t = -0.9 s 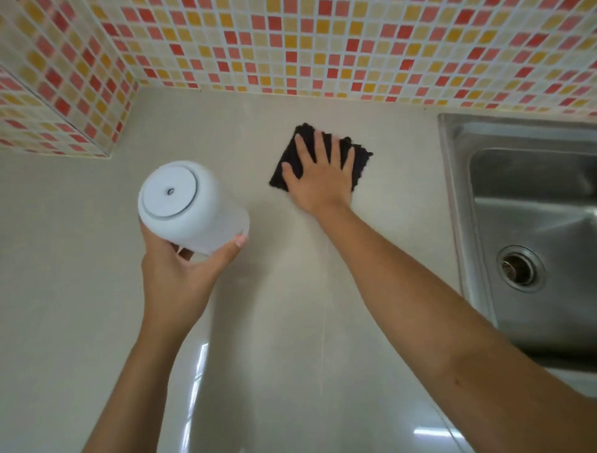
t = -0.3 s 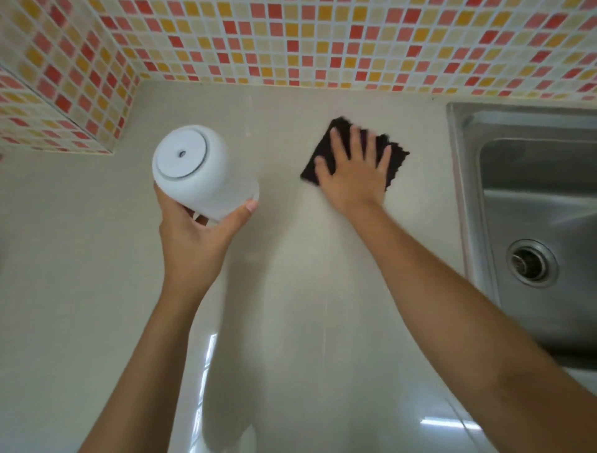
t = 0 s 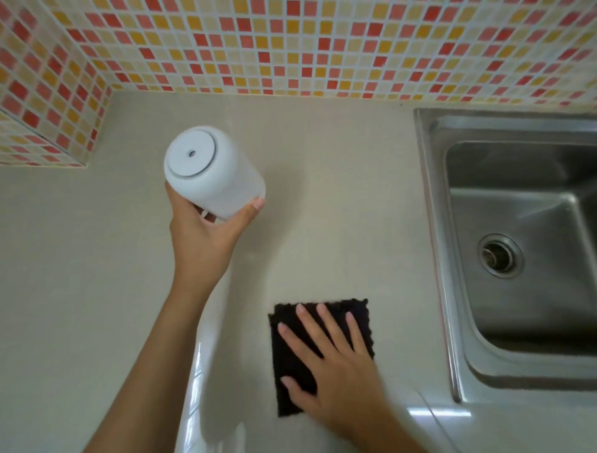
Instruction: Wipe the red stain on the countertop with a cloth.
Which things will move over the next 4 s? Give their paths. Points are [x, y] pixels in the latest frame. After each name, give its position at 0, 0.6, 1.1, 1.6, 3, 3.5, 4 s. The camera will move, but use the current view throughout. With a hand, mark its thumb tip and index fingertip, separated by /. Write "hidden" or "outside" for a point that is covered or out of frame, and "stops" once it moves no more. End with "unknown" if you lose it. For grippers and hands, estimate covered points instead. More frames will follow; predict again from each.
white cylindrical humidifier: [214, 173] [286, 200] [333, 222] [341, 225] stops
black cleaning cloth: [320, 353] [380, 285] [406, 294] [399, 329] outside outside outside
left hand: [257, 200]/[193, 155] [323, 231]/[267, 182] [364, 253]/[318, 201] [344, 303]/[322, 270] outside outside outside
right hand: [287, 380]/[284, 326] [345, 291]/[359, 253] [371, 300]/[383, 260] [420, 308]/[428, 273] outside outside outside

